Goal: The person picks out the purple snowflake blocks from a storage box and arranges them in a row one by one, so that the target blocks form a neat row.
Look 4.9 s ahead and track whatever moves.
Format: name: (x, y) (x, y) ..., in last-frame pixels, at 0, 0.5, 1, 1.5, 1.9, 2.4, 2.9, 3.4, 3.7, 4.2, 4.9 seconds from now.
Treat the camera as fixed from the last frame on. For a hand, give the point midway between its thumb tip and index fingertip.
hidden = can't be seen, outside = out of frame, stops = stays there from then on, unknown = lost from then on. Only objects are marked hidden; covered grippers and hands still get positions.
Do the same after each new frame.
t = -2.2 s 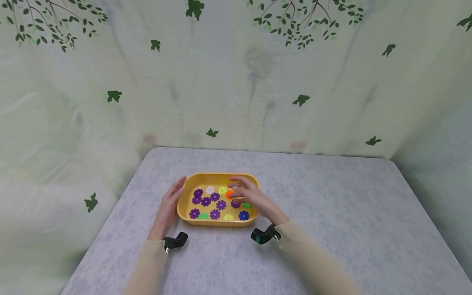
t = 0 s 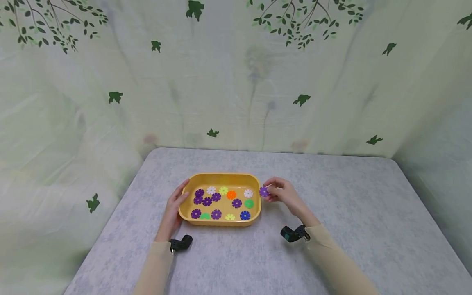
purple snowflake block: (264, 192) (273, 203) stops
purple snowflake block: (237, 203) (237, 203) (237, 203) (237, 203) (237, 203) (235, 203) (234, 204) (228, 204) (234, 196) (270, 193) (287, 208)
right hand: (259, 188) (268, 199) (266, 195) (241, 184) (225, 191) (226, 197) (225, 201) (221, 200) (229, 192) (265, 190) (282, 203)

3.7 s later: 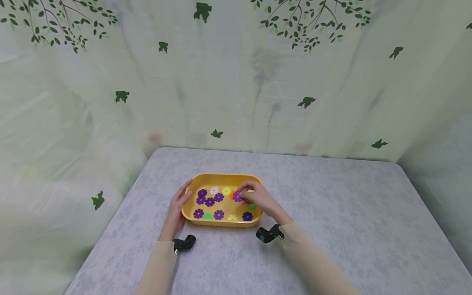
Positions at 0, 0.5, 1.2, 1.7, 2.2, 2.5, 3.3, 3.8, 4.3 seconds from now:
purple snowflake block: (237, 197) (273, 195) (290, 210) stops
purple snowflake block: (219, 215) (219, 215) (219, 215) (219, 215) (219, 215) (219, 215) (219, 214) (240, 200) (283, 198)
right hand: (232, 193) (268, 192) (285, 205) (269, 188) (225, 195) (212, 204) (212, 210) (232, 195) (276, 194)

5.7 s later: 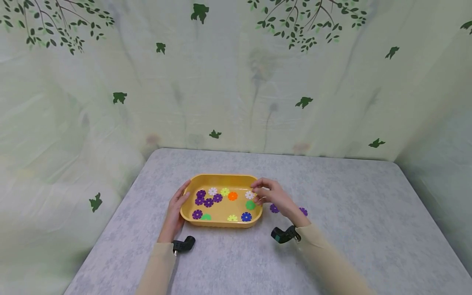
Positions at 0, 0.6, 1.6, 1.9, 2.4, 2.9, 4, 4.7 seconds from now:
purple snowflake block: (218, 197) (218, 197) (219, 203) (218, 203) (235, 193) (273, 193) (317, 214) (317, 215)
right hand: (246, 188) (215, 192) (211, 202) (212, 202) (228, 190) (266, 190) (310, 204) (242, 188)

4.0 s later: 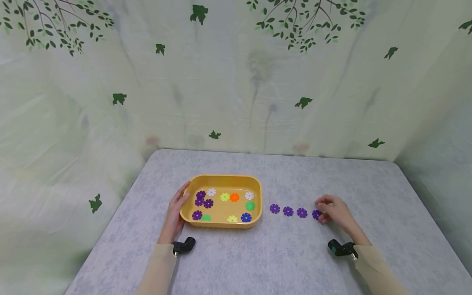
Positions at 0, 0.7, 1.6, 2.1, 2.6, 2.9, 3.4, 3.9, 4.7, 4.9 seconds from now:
purple snowflake block: (209, 203) (209, 203) (208, 202) (211, 206) (217, 201) (242, 192) (292, 191) (328, 212) (331, 215) (332, 216)
right hand: (310, 204) (242, 188) (200, 200) (201, 206) (209, 199) (234, 188) (285, 187) (320, 205) (295, 190) (274, 188)

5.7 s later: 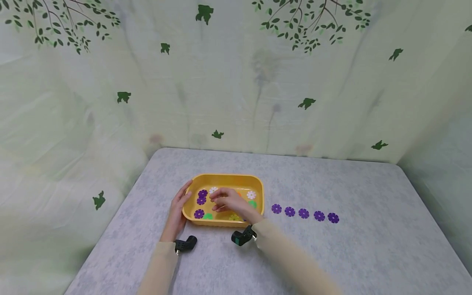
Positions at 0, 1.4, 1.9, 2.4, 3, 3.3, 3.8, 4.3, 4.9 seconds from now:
purple snowflake block: (199, 214) (198, 216) (207, 209) (229, 194) (276, 189) (302, 195) (342, 210) (347, 218) (348, 219)
right hand: (205, 199) (189, 217) (199, 205) (222, 191) (269, 186) (294, 191) (334, 203) (338, 210) (292, 189)

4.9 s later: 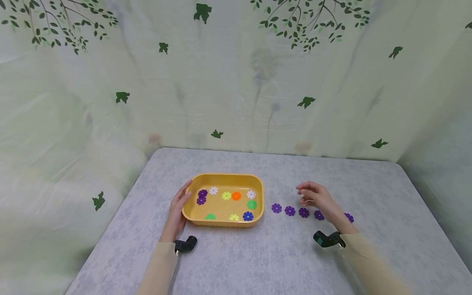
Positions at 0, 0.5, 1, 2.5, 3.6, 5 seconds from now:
purple snowflake block: (203, 193) (203, 193) (203, 193) (203, 198) (204, 208) (251, 183)
purple snowflake block: (201, 201) (201, 201) (201, 201) (200, 203) (200, 216) (201, 216)
right hand: (292, 189) (237, 186) (204, 188) (194, 194) (193, 206) (244, 179)

